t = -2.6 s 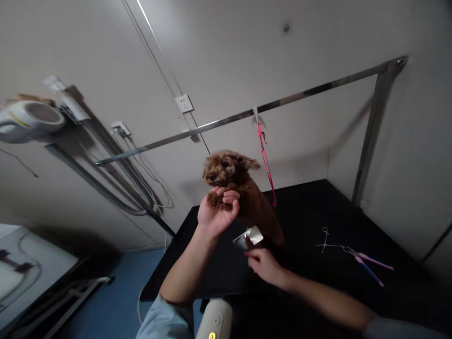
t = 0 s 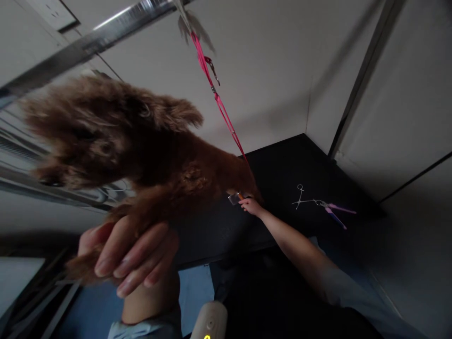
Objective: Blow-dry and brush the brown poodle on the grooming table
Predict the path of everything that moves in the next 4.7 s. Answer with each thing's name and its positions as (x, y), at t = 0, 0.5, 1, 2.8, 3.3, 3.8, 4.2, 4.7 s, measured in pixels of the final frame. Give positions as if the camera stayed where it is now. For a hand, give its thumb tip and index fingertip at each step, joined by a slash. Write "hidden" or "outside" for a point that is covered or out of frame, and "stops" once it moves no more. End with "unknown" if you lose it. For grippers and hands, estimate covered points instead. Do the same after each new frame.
brown poodle: (177, 169) (188, 169) hidden (191, 162) (194, 172) (196, 177) (204, 180) (215, 180)
slicker brush with orange handle: (237, 198) (238, 200) (240, 199) (241, 188) (255, 195) (264, 207) (248, 204) (244, 205)
left hand: (74, 258)/(89, 271) (69, 281)/(95, 277) unknown
right hand: (239, 206)/(239, 208) (242, 205)/(240, 207) (243, 204)/(241, 203) (245, 203)/(239, 199) (259, 212)/(254, 211) (264, 209)/(258, 210) (253, 209)/(247, 208) (245, 223)/(239, 223)

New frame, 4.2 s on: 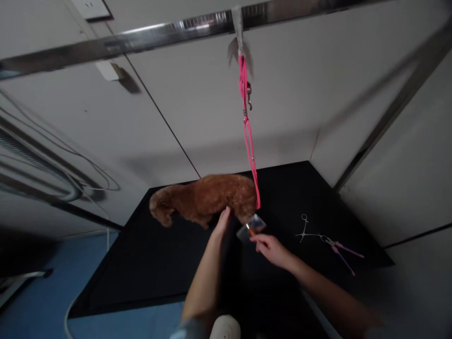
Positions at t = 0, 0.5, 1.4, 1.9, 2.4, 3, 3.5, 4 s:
brown poodle: (206, 196) (217, 196) (235, 198) (230, 205) (231, 204) (232, 203) (236, 204) (233, 207)
slicker brush with orange handle: (251, 230) (247, 231) (256, 275) (252, 264) (252, 265) (262, 281) (264, 290) (254, 265)
left hand: (230, 206)/(234, 207) (241, 218)/(242, 217) (234, 214)/(248, 213) (240, 232)/(250, 238) (236, 236)/(245, 243) (233, 244)/(237, 243) (240, 240)/(249, 252) (237, 222)/(235, 219)
right hand: (256, 237)/(249, 235) (247, 254)/(240, 253) (256, 276)/(250, 276) (257, 295)/(252, 293) (259, 289)/(254, 288) (268, 315)/(262, 314) (269, 309)/(265, 312) (253, 276)/(250, 281)

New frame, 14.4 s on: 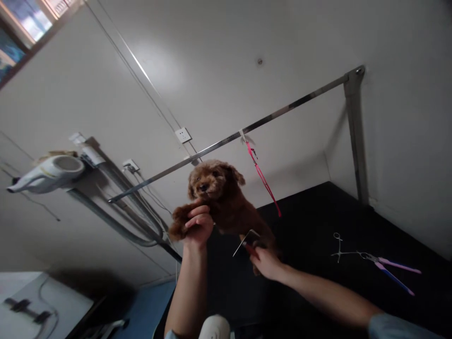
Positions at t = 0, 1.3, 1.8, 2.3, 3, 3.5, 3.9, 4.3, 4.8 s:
brown poodle: (230, 207) (224, 219) (231, 232) (237, 244) (238, 232) (238, 226) (241, 221) (243, 216) (245, 223)
slicker brush with orange handle: (246, 244) (284, 258) (297, 273) (259, 297) (251, 271) (241, 249) (246, 239) (246, 236) (263, 261)
left hand: (199, 204)/(191, 214) (180, 251)/(182, 257) unknown
right hand: (247, 247)/(247, 248) (280, 264)/(281, 268) (299, 274)/(303, 275) (261, 296)/(267, 303) (250, 266)/(253, 275) (250, 253)/(253, 260) (247, 255)/(250, 259) (239, 250)/(242, 256) (262, 262)/(266, 265)

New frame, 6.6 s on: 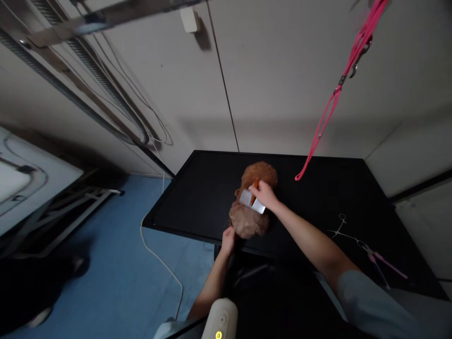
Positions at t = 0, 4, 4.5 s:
brown poodle: (253, 200) hidden (235, 203)
slicker brush with orange handle: (253, 199) (306, 221) (306, 221)

